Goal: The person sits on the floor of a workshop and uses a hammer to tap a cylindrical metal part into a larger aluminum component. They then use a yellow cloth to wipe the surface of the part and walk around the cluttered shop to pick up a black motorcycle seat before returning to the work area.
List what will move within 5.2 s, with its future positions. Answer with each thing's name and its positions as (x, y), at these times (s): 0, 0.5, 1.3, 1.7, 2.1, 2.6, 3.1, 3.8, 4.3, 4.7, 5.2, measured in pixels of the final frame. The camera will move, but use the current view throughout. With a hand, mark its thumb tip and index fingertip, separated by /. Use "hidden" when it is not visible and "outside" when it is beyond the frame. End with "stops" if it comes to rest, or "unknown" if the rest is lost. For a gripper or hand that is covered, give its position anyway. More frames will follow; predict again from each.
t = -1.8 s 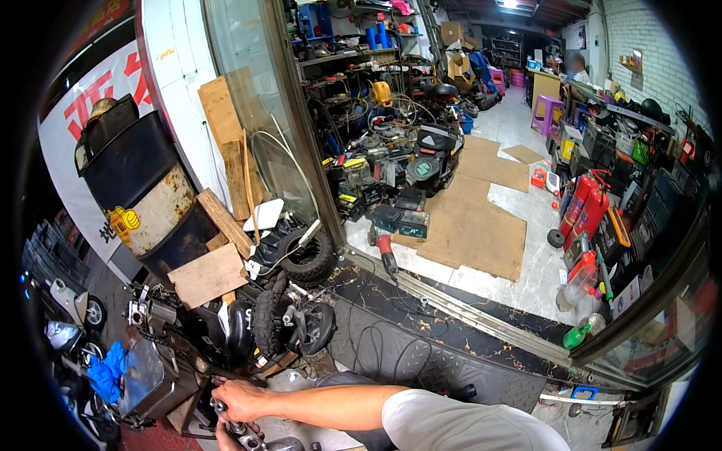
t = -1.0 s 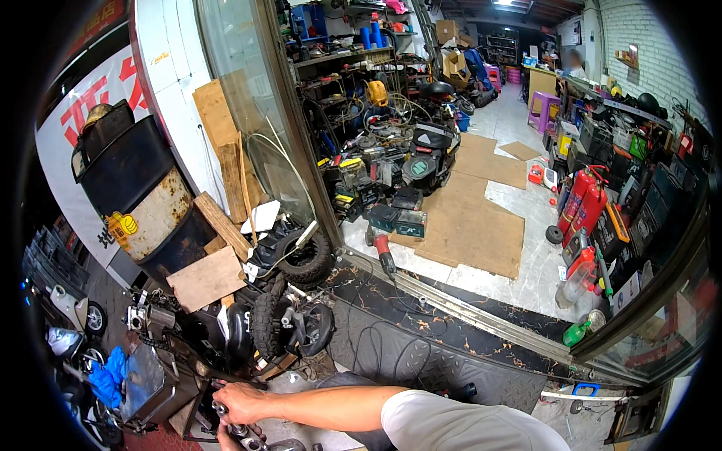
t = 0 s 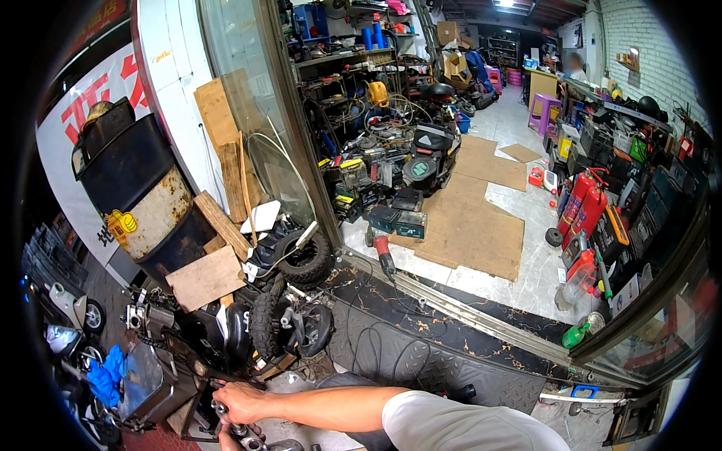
aluminum fork triple clamp with stem: (240, 432) (236, 427) (231, 419) (222, 420) (237, 419) (238, 447) (125, 406) (396, 154) (426, 66) (446, 58) (421, 105)
left hand: (224, 418)/(236, 416) (224, 423)/(224, 413) (206, 412)/(231, 406) (201, 417)/(228, 405) (225, 422)/(243, 412) (228, 443)/(247, 437) (131, 382)/(161, 401) (387, 162)/(405, 181) (422, 72)/(437, 82) (444, 54)/(455, 59) (411, 100)/(420, 107)
right hand: (227, 419)/(226, 404) (223, 414)/(220, 400) (223, 412)/(212, 394) (220, 413)/(213, 397) (240, 428)/(224, 408) (223, 438)/(230, 430) (100, 375)/(120, 361) (394, 140)/(397, 133) (430, 56)/(430, 57) (457, 54)/(461, 58) (557, 128)/(561, 134)

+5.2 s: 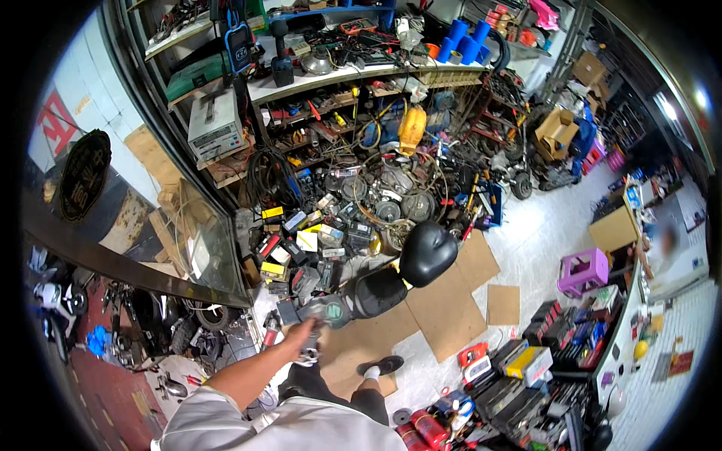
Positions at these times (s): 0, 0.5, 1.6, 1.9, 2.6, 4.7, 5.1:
aluminum fork triple clamp with stem: (311, 338) (310, 374) (461, 265) (447, 346) (452, 357) (453, 359) (474, 371)
left hand: (314, 318)/(320, 329) (298, 365)/(310, 373) (451, 257)/(461, 263) (444, 339)/(445, 347) (442, 359)/(451, 357) (449, 367)/(459, 357) (468, 374)/(474, 370)
right hand: (428, 436)/(425, 440) (525, 349)/(518, 361) (561, 250)/(558, 264) (557, 270)/(556, 284) (550, 245)/(550, 256) (509, 205)/(508, 204) (516, 227)/(515, 230)

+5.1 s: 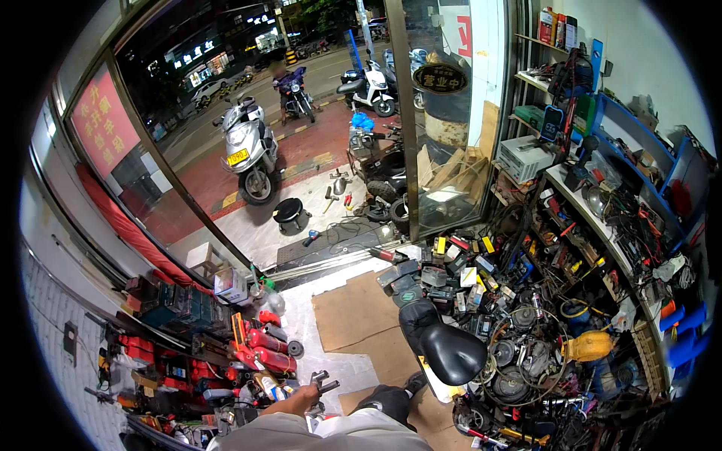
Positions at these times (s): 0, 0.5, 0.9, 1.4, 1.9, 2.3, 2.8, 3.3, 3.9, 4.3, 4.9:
aluminum fork triple clamp with stem: (318, 390) (337, 379) (330, 367) (352, 369) (400, 390) (449, 413) (492, 443) outside outside outside hidden
left hand: (318, 381)/(319, 392) (337, 380)/(336, 378) (334, 365)/(329, 369) (355, 369)/(351, 371) (406, 395)/(400, 393) (461, 405)/(448, 414) (504, 433)/(492, 444) outside outside outside unknown

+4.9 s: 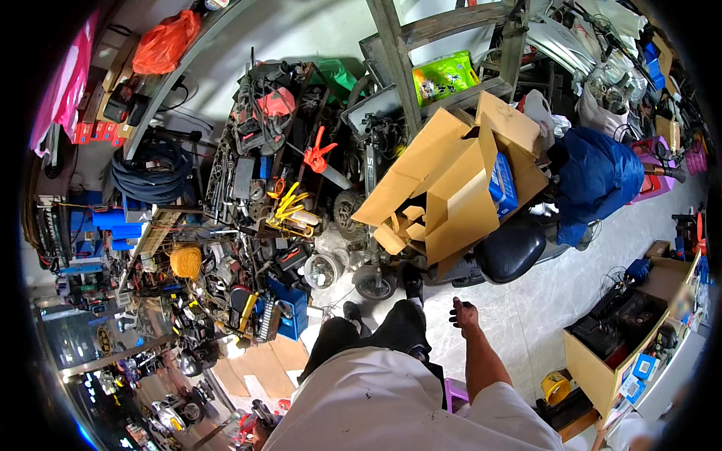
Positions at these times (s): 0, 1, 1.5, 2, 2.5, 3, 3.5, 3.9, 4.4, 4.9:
aluminum fork triple clamp with stem: (263, 416) (285, 421) (316, 435) (266, 409) (247, 393) (255, 394) (207, 361) (190, 384) (207, 412) (228, 391)
long grey steel tube: hidden hidden hidden hidden hidden hidden (180, 307) (157, 352) (174, 383) (207, 345)
left hand: (256, 409)/(269, 413) (269, 417)/(282, 417) (302, 433)/(312, 429) (260, 410)/(266, 405) (239, 389)/(247, 383) (249, 391)/(254, 391) (198, 356)/(206, 354) (180, 378)/(188, 376) (198, 407)/(206, 405) (220, 387)/(226, 389)
right hand: (455, 298)/(454, 306) (463, 293)/(463, 301) (450, 285)/(453, 290) (350, 288)/(360, 285) (245, 146)/(258, 136) (258, 108)/(263, 102) (178, 304)/(178, 298) (152, 353)/(155, 346) (170, 383)/(170, 376) (206, 348)/(206, 342)

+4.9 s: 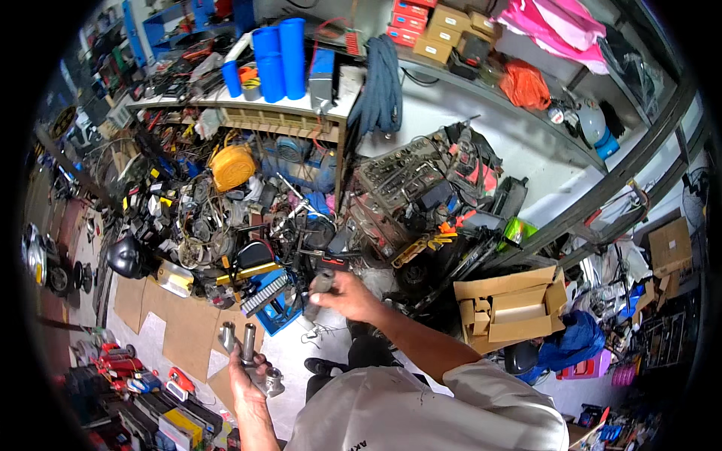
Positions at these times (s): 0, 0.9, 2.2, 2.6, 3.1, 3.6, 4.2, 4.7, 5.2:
aluminum fork triple clamp with stem: (248, 359) hidden outside (199, 449) (173, 442) (131, 409) (101, 379) (83, 334) (73, 289)
left hand: (233, 346)/(247, 355) (279, 445)/(291, 445) outside (193, 447)/(200, 449) (168, 437)/(176, 438) (130, 408)/(135, 411) (99, 377)/(103, 381) (83, 349)/(87, 353) (73, 283)/(74, 290)
right hand: (315, 298)/(315, 291) (392, 186)/(396, 176) (381, 321)/(389, 321) (284, 336)/(294, 336) (260, 328)/(270, 328) (181, 285)/(187, 287) (157, 320)/(162, 320) (151, 300)/(154, 301) (151, 341)/(155, 343)

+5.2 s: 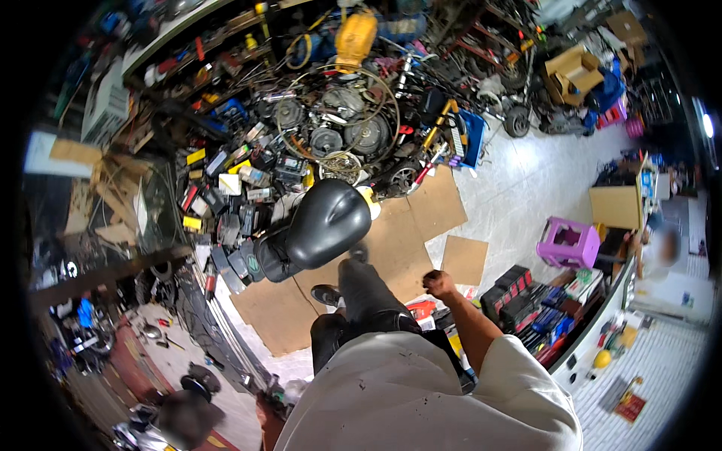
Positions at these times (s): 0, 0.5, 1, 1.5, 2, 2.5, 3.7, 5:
aluminum fork triple clamp with stem: (265, 397) (297, 256) (308, 206) (297, 197) (290, 202) (297, 201) (304, 192) (285, 193)
left hand: (255, 392)/(267, 396) (281, 244)/(298, 247) (286, 192)/(299, 190) (285, 196)/(299, 191) (280, 205)/(295, 198) (286, 203)/(303, 196) (291, 186)/(307, 187) (291, 206)/(308, 204)
right hand: (422, 281)/(422, 280) (457, 273)/(455, 277) (465, 237)/(462, 241) (393, 192)/(395, 193) (370, 182)/(374, 181) (370, 170)/(370, 174) (374, 205)/(374, 201) (363, 184)/(366, 185)

